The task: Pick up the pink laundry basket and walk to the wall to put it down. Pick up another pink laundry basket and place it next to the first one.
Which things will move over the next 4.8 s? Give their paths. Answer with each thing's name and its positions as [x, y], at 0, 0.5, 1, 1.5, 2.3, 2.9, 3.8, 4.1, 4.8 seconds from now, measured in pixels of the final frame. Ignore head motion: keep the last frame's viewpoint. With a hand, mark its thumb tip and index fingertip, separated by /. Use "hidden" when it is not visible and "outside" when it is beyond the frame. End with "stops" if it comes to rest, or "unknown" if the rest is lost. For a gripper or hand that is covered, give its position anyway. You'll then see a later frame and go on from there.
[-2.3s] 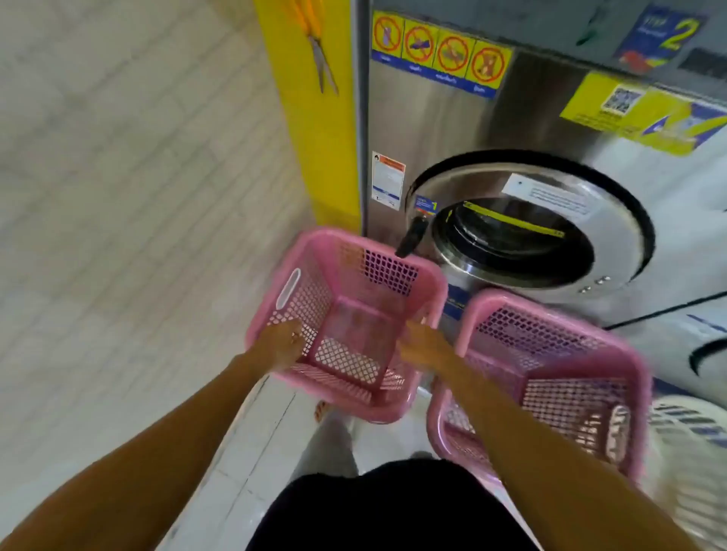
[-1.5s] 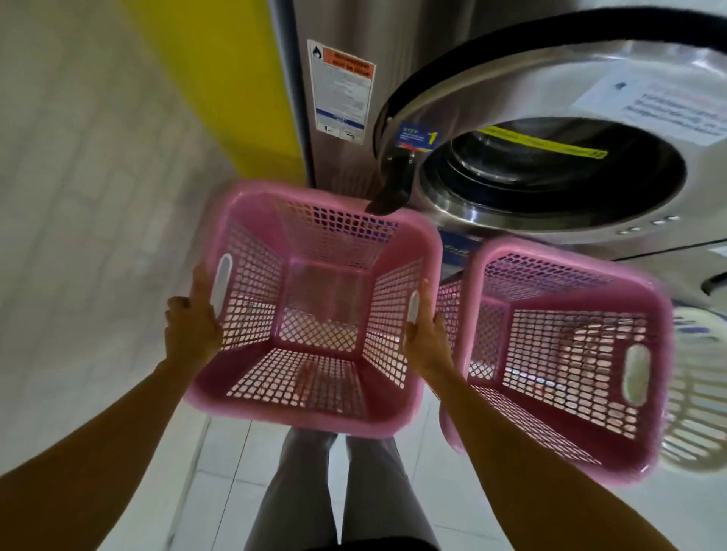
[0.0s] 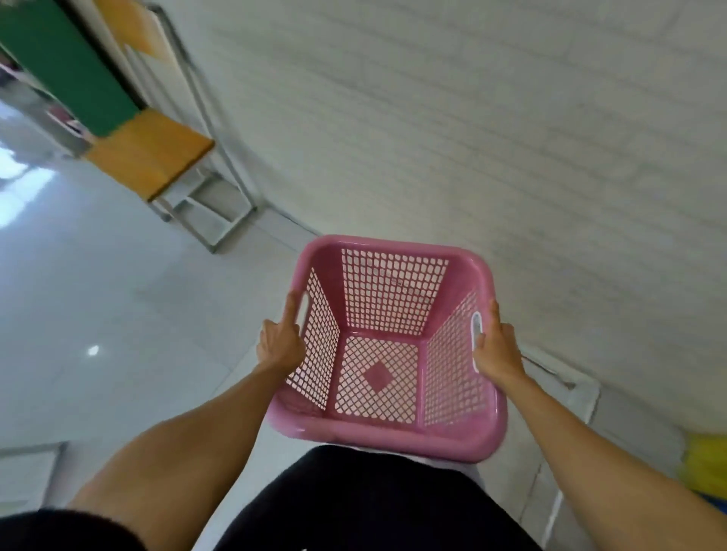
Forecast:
pink laundry basket: [386, 347] [267, 293] [235, 259] [233, 239] [261, 246] [257, 233] [268, 213] stops
left hand: [296, 327]/[295, 285] [159, 282]/[135, 248] [137, 217]/[123, 185] [140, 168]/[146, 149] [193, 192]/[198, 167] [188, 174]/[195, 160] [200, 257]/[224, 260] [235, 353]/[256, 361] [417, 483]/[431, 500]
right hand: [479, 332]/[495, 294] [325, 252]/[327, 211] [279, 212]/[286, 180] [257, 205]/[274, 179] [273, 230]/[291, 208] [249, 209]/[271, 197] [213, 298]/[254, 307] [231, 414]/[270, 439] outside

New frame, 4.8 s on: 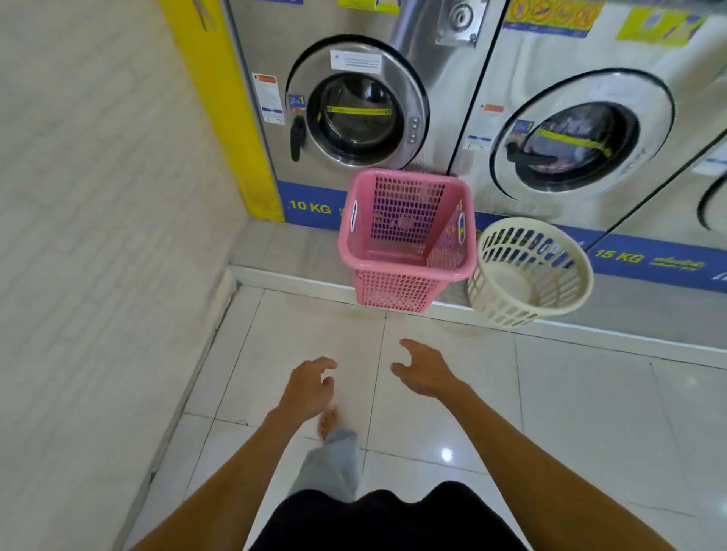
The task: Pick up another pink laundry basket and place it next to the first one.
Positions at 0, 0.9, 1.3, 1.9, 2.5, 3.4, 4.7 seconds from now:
pink laundry basket: [407, 236] [404, 241] [404, 248] [374, 274] [287, 399] outside outside
left hand: [328, 380]/[336, 366] [357, 241]/[351, 232] [353, 229]/[344, 207] [327, 268]/[295, 249] [241, 525]/[180, 544] outside outside
right hand: [394, 365]/[405, 340] [462, 240]/[473, 231] [466, 232]/[479, 216] [425, 220]/[419, 192] [302, 311]/[270, 289] [99, 513]/[43, 498] [157, 512]/[148, 492]

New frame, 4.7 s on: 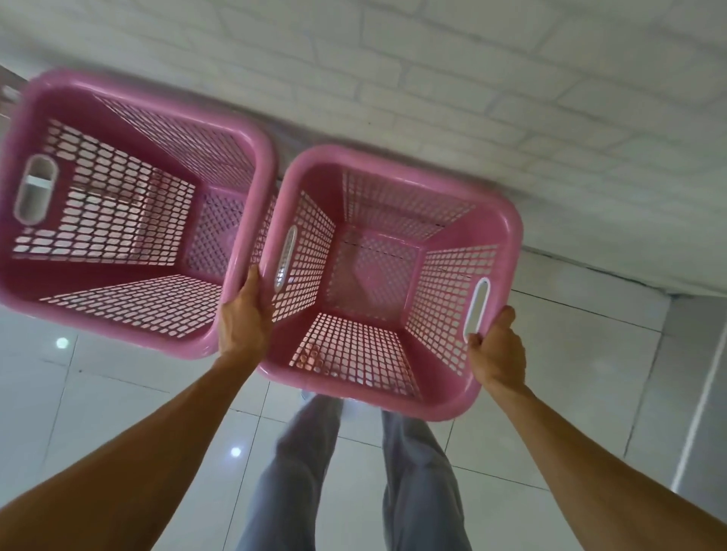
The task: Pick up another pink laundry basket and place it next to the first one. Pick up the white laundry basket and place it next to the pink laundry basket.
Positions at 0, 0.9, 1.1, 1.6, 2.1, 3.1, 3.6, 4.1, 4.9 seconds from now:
pink laundry basket: [386, 282] [376, 267] [362, 266] stops
left hand: [261, 292]/[255, 266] [290, 424]/[325, 375] [324, 496]/[365, 447] outside outside outside outside outside outside
right hand: [473, 334]/[496, 316] [446, 452]/[448, 427] [485, 530]/[489, 494] outside outside outside outside outside outside

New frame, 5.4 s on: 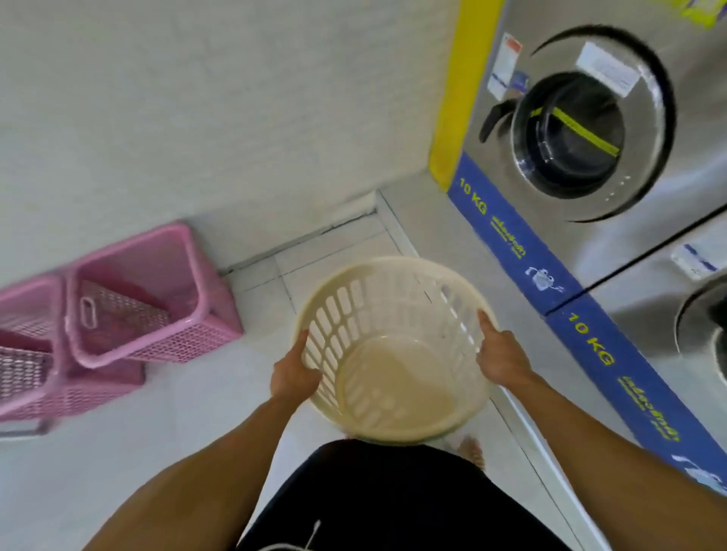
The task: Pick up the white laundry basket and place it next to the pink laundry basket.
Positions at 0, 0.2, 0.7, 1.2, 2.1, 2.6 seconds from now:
round white laundry basket: [395, 350] [337, 327] [267, 266] [259, 241] [272, 266] [268, 264]
left hand: [314, 370]/[307, 328] [256, 360]/[245, 320] [197, 300]/[182, 272] [202, 269]/[188, 250] [242, 298]/[226, 285] [243, 294]/[230, 289]
right hand: [480, 350]/[482, 310] [418, 312]/[414, 276] [326, 233]/[321, 209] [306, 203]/[299, 189] [309, 239]/[302, 227] [307, 237]/[304, 228]

